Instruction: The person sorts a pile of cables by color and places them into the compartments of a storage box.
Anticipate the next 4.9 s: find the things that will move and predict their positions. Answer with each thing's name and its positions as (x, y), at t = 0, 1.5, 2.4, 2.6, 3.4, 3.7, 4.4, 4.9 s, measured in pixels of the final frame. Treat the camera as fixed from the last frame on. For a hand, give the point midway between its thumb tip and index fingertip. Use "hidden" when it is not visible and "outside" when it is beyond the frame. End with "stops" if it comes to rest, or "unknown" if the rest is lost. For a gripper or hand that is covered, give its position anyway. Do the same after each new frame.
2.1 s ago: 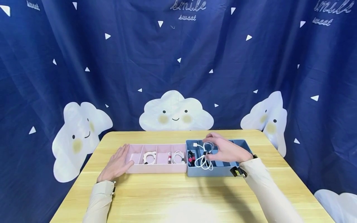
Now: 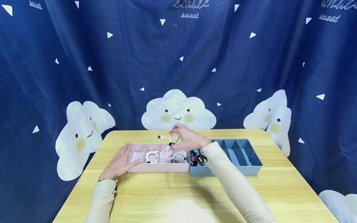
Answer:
white USB cable with black tie: (170, 146) (151, 147) (140, 149) (139, 150) (135, 151) stops
right hand: (168, 141) (150, 142) (140, 144) (139, 144) (136, 143) stops

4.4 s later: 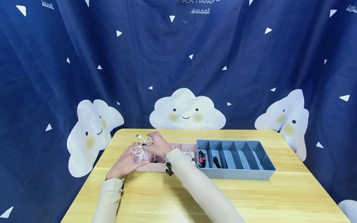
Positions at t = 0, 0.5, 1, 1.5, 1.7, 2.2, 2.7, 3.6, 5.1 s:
right hand: (144, 142) (143, 144) (143, 146) (143, 147) (142, 148) (143, 149) (144, 157) (143, 155) (152, 141)

